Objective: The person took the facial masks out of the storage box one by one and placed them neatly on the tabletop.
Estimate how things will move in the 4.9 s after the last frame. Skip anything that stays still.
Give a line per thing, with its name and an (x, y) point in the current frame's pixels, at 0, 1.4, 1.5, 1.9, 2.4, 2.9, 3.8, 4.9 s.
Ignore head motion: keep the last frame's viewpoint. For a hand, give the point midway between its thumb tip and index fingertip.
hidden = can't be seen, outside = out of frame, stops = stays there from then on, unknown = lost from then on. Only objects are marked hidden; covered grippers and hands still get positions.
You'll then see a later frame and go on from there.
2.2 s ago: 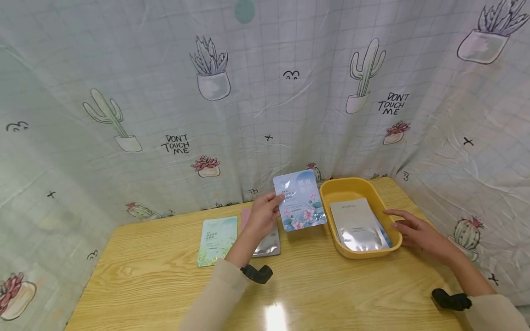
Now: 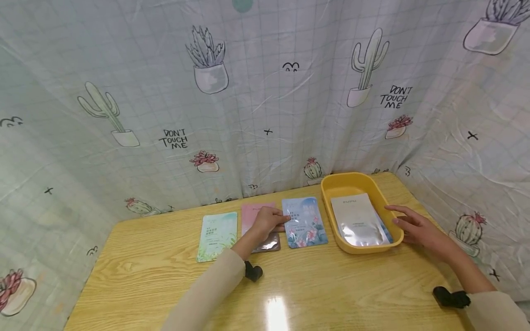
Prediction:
left hand: (286, 221) (284, 218) (285, 218) (284, 219) (280, 216) (291, 204) (349, 192) (358, 194)

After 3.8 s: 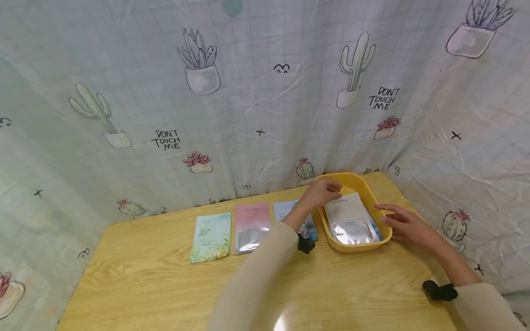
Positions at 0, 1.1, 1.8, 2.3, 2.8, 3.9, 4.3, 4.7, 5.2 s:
cream and silver facial mask packet: (349, 219) (352, 217) (351, 215) (357, 214) (360, 214) (289, 187) (265, 193) (240, 209) (207, 239)
left hand: (340, 191) (349, 194) (355, 195) (347, 202) (349, 209) (271, 189) (249, 191) (221, 204) (189, 231)

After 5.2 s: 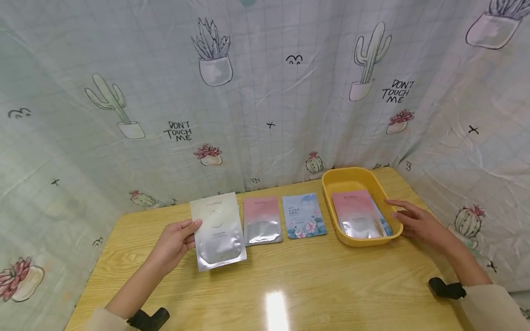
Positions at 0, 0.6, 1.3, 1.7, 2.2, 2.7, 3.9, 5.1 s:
cream and silver facial mask packet: (218, 231) (216, 256) (212, 279) (212, 280) (210, 282) (211, 288) (216, 284) (216, 284)
left hand: (201, 223) (202, 247) (200, 270) (200, 270) (192, 269) (192, 274) (185, 262) (312, 204)

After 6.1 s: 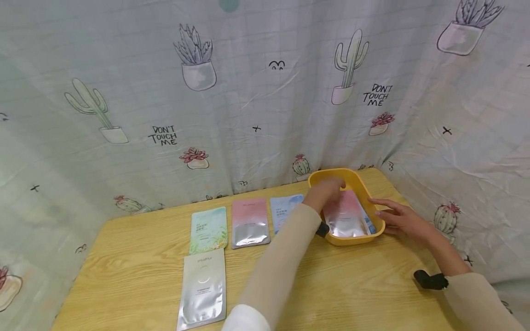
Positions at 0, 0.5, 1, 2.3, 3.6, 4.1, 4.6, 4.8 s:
pink and silver facial mask packet: (345, 215) (345, 216) (347, 210) (353, 214) (317, 182) (263, 199) (241, 220) (237, 231)
left hand: (343, 193) (347, 197) (345, 192) (336, 215) (297, 184) (247, 197) (225, 216) (221, 227)

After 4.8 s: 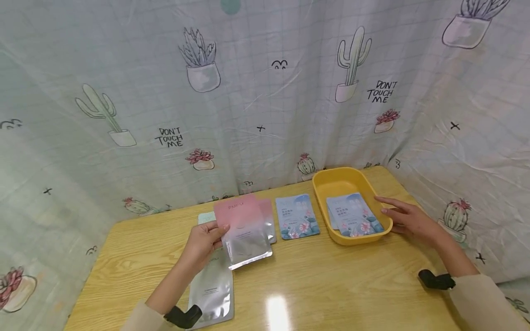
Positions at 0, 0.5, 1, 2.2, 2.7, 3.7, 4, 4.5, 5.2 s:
pink and silver facial mask packet: (243, 231) (245, 249) (252, 259) (261, 278) (262, 271) (264, 267) (268, 271) (278, 272) (278, 272)
left hand: (227, 226) (231, 243) (241, 256) (245, 267) (245, 264) (242, 257) (239, 254) (244, 237) (331, 192)

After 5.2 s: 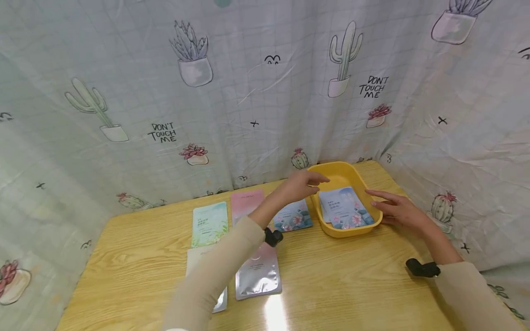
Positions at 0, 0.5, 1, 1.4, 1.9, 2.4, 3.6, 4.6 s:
blue floral facial mask packet: (347, 209) (347, 209) (349, 211) (349, 209) (348, 208) (352, 208) (315, 178) (283, 211)
left hand: (323, 186) (340, 187) (348, 190) (353, 188) (356, 188) (344, 208) (296, 187) (270, 206)

